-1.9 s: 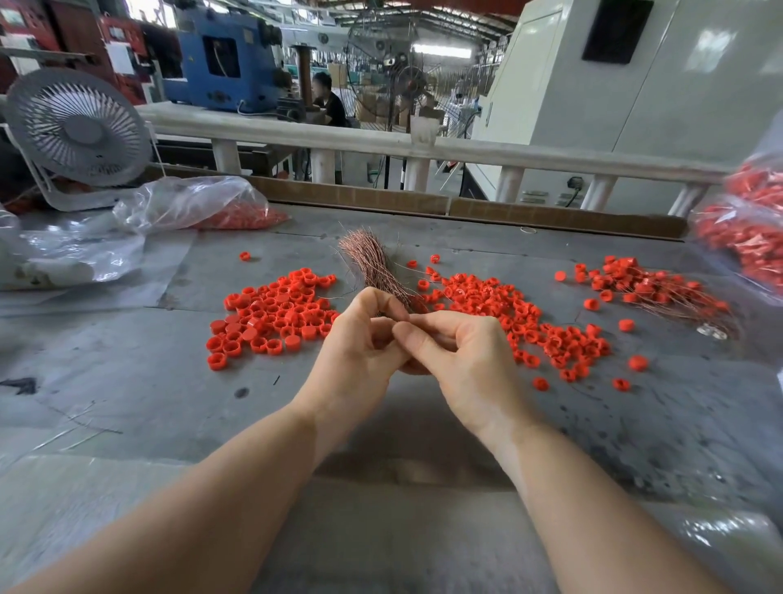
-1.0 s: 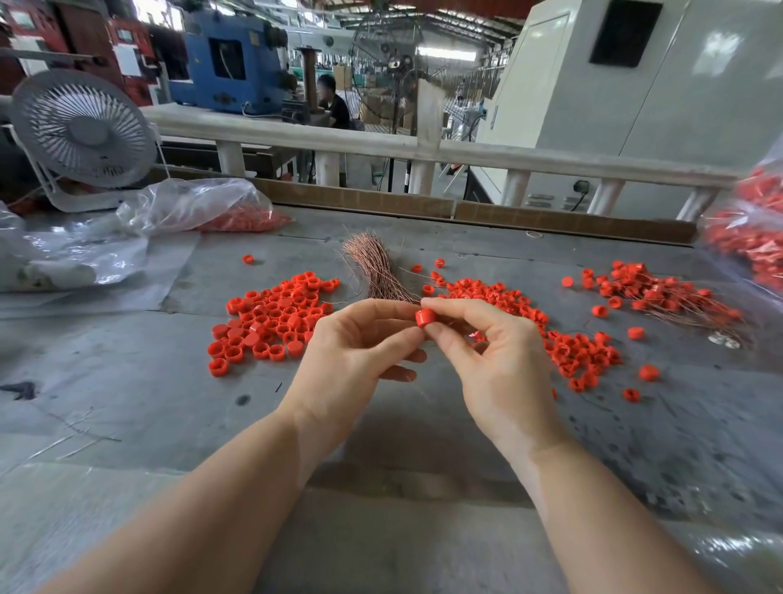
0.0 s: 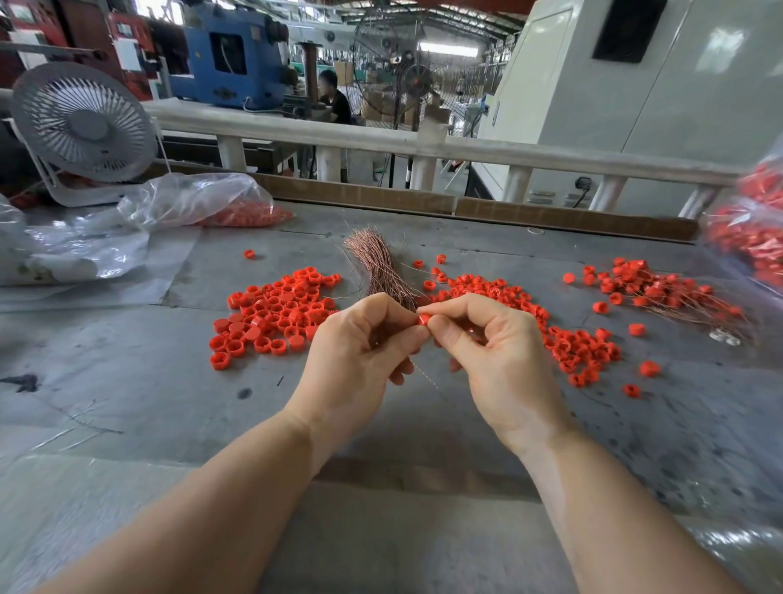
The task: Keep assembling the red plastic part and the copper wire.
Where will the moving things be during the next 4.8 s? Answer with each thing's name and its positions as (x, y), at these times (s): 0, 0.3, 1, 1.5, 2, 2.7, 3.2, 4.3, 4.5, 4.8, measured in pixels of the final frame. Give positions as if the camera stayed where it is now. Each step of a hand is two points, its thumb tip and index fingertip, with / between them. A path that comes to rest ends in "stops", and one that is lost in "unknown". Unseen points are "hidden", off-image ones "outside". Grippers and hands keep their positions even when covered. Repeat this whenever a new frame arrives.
thin copper wire: (426, 375) (459, 409) hidden hidden hidden hidden hidden (413, 373) stops
left hand: (422, 332)/(422, 335) (429, 326)/(432, 304) (424, 324)/(427, 321) (445, 343)/(442, 316) (442, 352)/(443, 320) (422, 343)/(441, 334) (420, 350)/(434, 349) (420, 319)/(435, 316) stops
right hand: (423, 313)/(414, 311) (425, 311)/(419, 289) (415, 330)/(408, 297) (426, 322)/(415, 306) (427, 320)/(416, 309) (393, 334)/(389, 325) (396, 336)/(393, 334) (428, 308)/(418, 297) stops

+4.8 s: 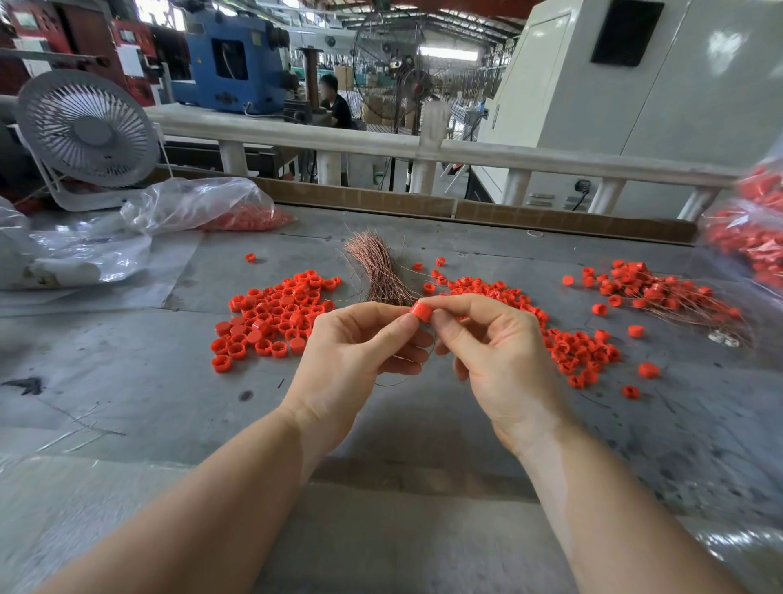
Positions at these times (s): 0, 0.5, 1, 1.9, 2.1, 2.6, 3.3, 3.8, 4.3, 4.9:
red plastic cap: (421, 311) (417, 313) (417, 315) hidden hidden (424, 284) hidden hidden hidden hidden
thin copper wire: (410, 375) (417, 371) (418, 373) (413, 325) (399, 351) (451, 307) hidden hidden hidden hidden
left hand: (418, 320)/(432, 320) (424, 327)/(425, 312) (427, 332)/(428, 309) (407, 312)/(406, 319) (393, 302)/(390, 314) (395, 309)/(399, 317) (403, 327)/(408, 329) (405, 332)/(408, 331) (381, 332)/(384, 326) (375, 337)/(375, 309)
right hand: (425, 311)/(415, 301) (424, 310)/(414, 310) (424, 311)/(416, 315) (416, 327)/(412, 326) (408, 345)/(406, 349) (456, 313)/(455, 314) (600, 337)/(610, 294) (596, 327)/(632, 292) (540, 320)/(525, 289) (472, 343)/(455, 323)

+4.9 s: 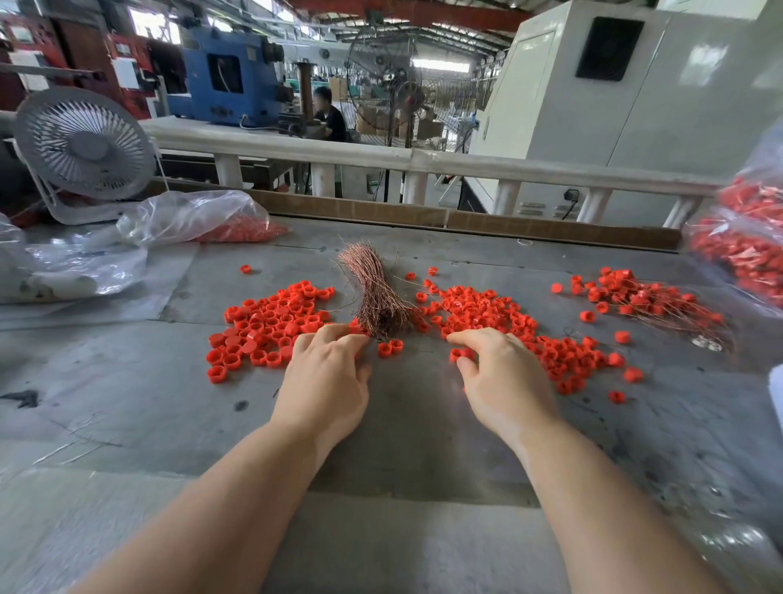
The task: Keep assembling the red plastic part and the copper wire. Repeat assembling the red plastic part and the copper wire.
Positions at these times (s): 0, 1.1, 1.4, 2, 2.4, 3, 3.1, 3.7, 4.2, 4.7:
left hand: (368, 345)/(368, 318) (379, 357)/(392, 353) stops
right hand: (462, 350)/(446, 331) (446, 324)/(442, 307) (435, 314)/(436, 307) (440, 314)/(449, 330) (441, 308)/(440, 310) (438, 289)/(443, 313) (449, 296)/(447, 321) (454, 316)/(451, 317) (435, 325)/(436, 331) (450, 337)/(451, 352)

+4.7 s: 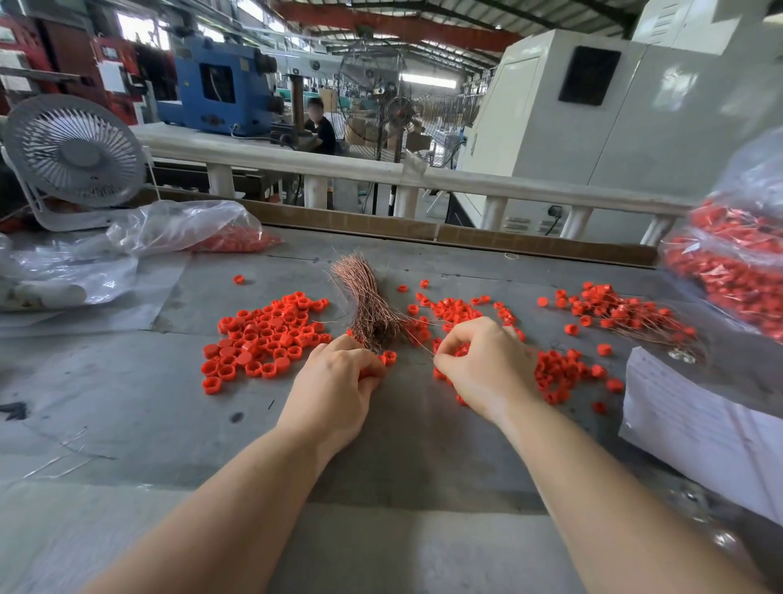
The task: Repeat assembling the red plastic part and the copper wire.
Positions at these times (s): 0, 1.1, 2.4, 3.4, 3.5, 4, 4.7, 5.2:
thin copper wire: (422, 345) (414, 344) (425, 331) (421, 326) (416, 333) (412, 337) (430, 345) (434, 344)
left hand: (376, 366)/(388, 360) (401, 333)/(413, 332) (382, 325)/(399, 326) (387, 321)/(408, 321) (396, 326)/(418, 325) (389, 329)/(392, 335) (393, 348)/(399, 354) (391, 349)/(397, 357)
right hand: (442, 349)/(443, 364) (423, 346)/(422, 347) (456, 337)/(447, 333) (453, 331)/(445, 332) (432, 337)/(427, 334) (437, 340)/(432, 343) (472, 341)/(462, 342) (482, 344)/(473, 343)

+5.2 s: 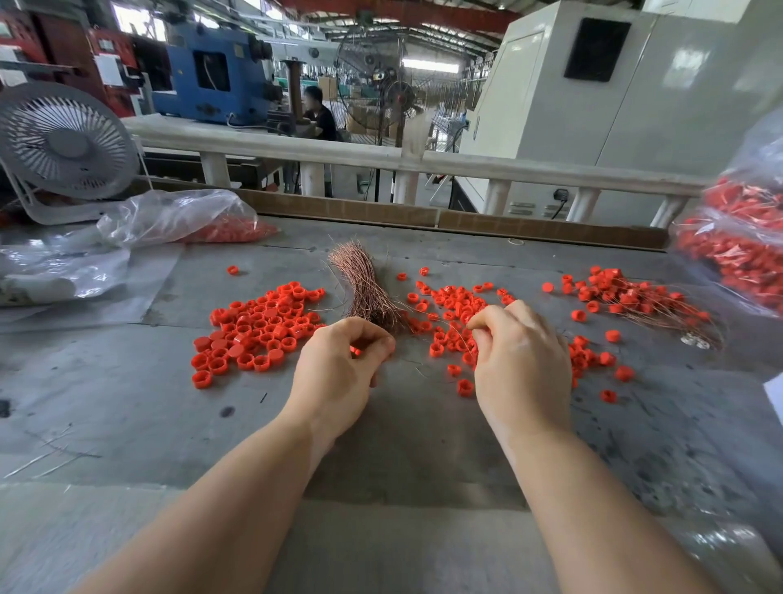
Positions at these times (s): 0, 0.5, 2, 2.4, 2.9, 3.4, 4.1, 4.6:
thin copper wire: (433, 333) (504, 271) (422, 362) (419, 361) stops
red plastic cap: hidden hidden (363, 365) (355, 362) (395, 346) (405, 338) stops
left hand: (387, 339)/(393, 347) (401, 356)/(405, 362) (348, 324)/(352, 321) (374, 358)/(367, 348) (404, 357)/(399, 327) (404, 350)/(408, 310) (405, 351)/(401, 299) (408, 349)/(410, 323)
right hand: (483, 332)/(474, 331) (469, 317)/(470, 309) (428, 352)/(426, 356) (424, 353)/(422, 357) (427, 344)/(422, 346) (426, 336)/(419, 336) stops

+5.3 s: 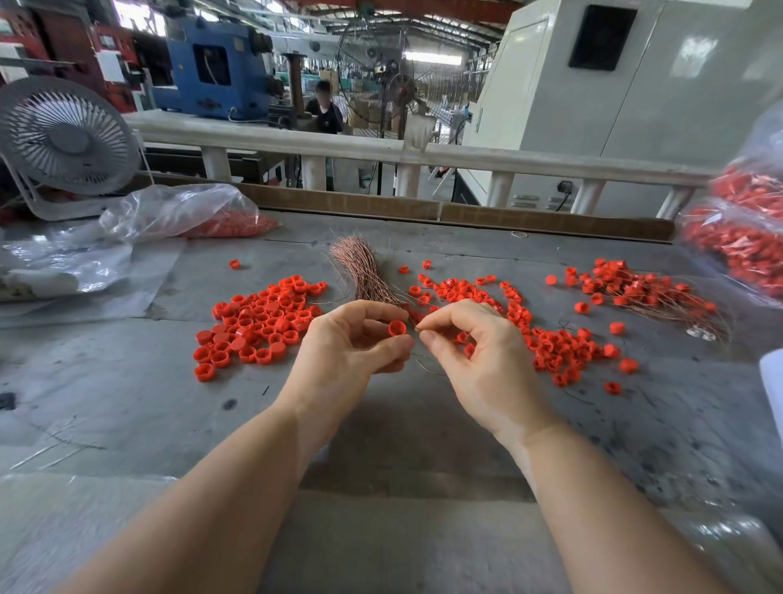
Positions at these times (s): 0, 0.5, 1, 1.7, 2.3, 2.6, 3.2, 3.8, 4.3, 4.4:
thin copper wire: (417, 347) (422, 350) (427, 352) (424, 340) (425, 338) (425, 343) (422, 345) (423, 349) (415, 369) (412, 370)
red plastic cap: (396, 328) (408, 334) (418, 336) (409, 323) (411, 323) (414, 323) (409, 321) (414, 325) stops
left hand: (412, 342)/(412, 319) (420, 348)/(424, 326) (420, 350)/(431, 330) (411, 336)/(417, 317) (411, 337)/(419, 321) (410, 337)/(419, 321) (406, 338)/(417, 319) (410, 341)/(422, 325) stops

